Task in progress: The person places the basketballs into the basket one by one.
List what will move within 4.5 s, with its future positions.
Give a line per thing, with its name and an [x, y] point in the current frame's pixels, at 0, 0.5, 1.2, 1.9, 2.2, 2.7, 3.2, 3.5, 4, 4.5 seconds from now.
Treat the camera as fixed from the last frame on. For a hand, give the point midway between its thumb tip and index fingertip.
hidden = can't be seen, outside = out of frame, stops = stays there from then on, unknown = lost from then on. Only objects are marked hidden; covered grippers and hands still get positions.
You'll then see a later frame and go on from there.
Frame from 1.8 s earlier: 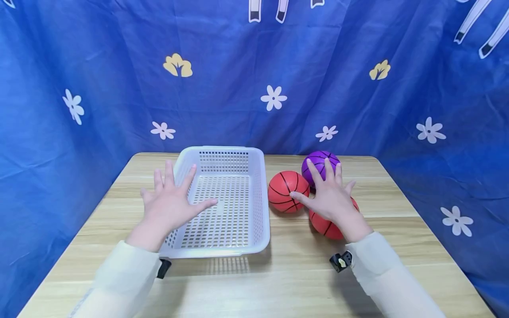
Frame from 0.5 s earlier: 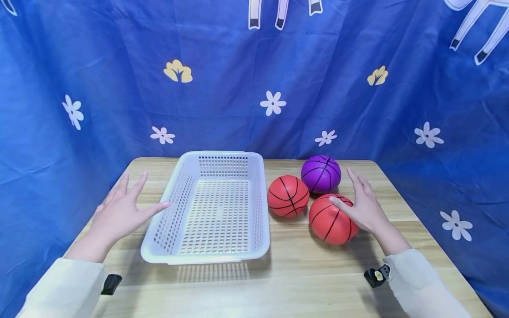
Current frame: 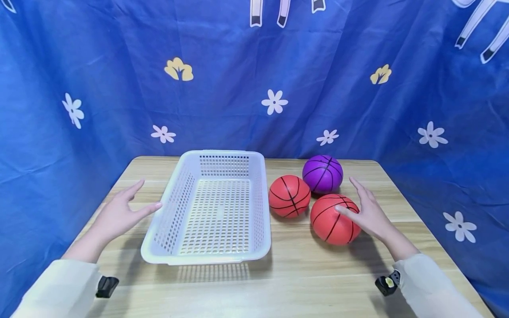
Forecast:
red mini basketball: [335, 219] [335, 219] [335, 219] [336, 220] [337, 214] [338, 197] [324, 180] [310, 175] [278, 169] [245, 164]
left hand: [136, 191] [139, 203] [145, 207] stops
right hand: [332, 192] [332, 204] [329, 211] [330, 214] [333, 209] [335, 192] [323, 176] [308, 171] [274, 163] [239, 157]

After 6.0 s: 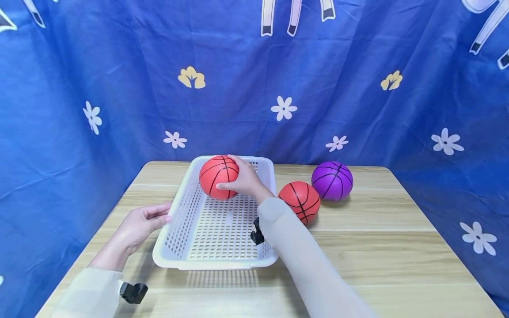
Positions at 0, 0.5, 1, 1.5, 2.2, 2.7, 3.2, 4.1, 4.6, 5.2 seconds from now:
red mini basketball: [220, 178] [219, 183] [218, 184] [221, 194] stops
right hand: [209, 169] [206, 174] [206, 173] [212, 161] [243, 149] [273, 148] [303, 149] [324, 168] [325, 177] [326, 172]

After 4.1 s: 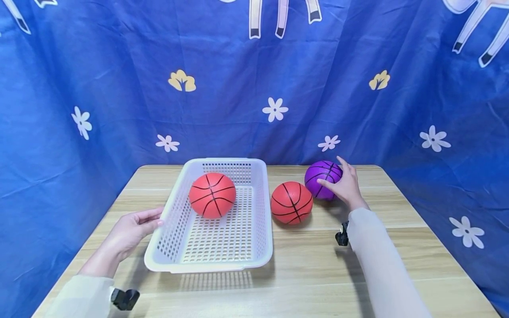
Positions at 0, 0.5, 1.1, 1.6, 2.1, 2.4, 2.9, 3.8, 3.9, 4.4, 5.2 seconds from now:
purple mini basketball: [324, 180] [324, 180] [326, 175] [325, 161] [307, 151] [294, 152] [268, 165] [213, 206] [209, 211] [195, 226] [195, 233]
right hand: [316, 168] [317, 176] [318, 171] [318, 156] [302, 147] [290, 148] [266, 159] [210, 196] [205, 201] [189, 217] [185, 227]

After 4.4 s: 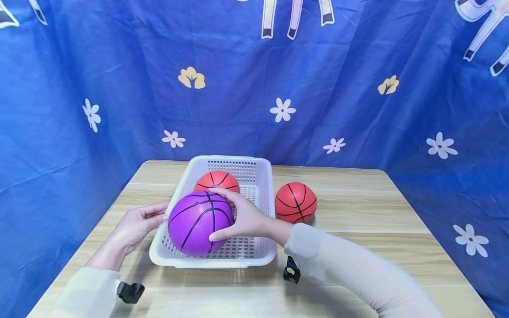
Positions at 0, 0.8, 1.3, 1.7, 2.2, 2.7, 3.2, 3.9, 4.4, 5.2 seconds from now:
right hand: [196, 214] [191, 223] [188, 227] [189, 227] [198, 207] [226, 179] [256, 169] [280, 179] [286, 193] [288, 200]

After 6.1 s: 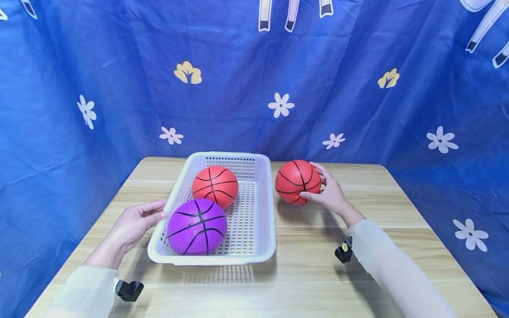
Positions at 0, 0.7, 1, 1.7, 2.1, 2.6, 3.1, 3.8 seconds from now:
red mini basketball: [298, 182] [275, 175] [262, 182] [246, 198] [245, 201] [246, 206] stops
left hand: [152, 207] [152, 207] [152, 207] [153, 207] [152, 206] [152, 207] [152, 207] [150, 184]
right hand: [293, 178] [270, 169] [257, 175] [237, 190] [236, 194] [237, 202] [239, 205] [246, 195]

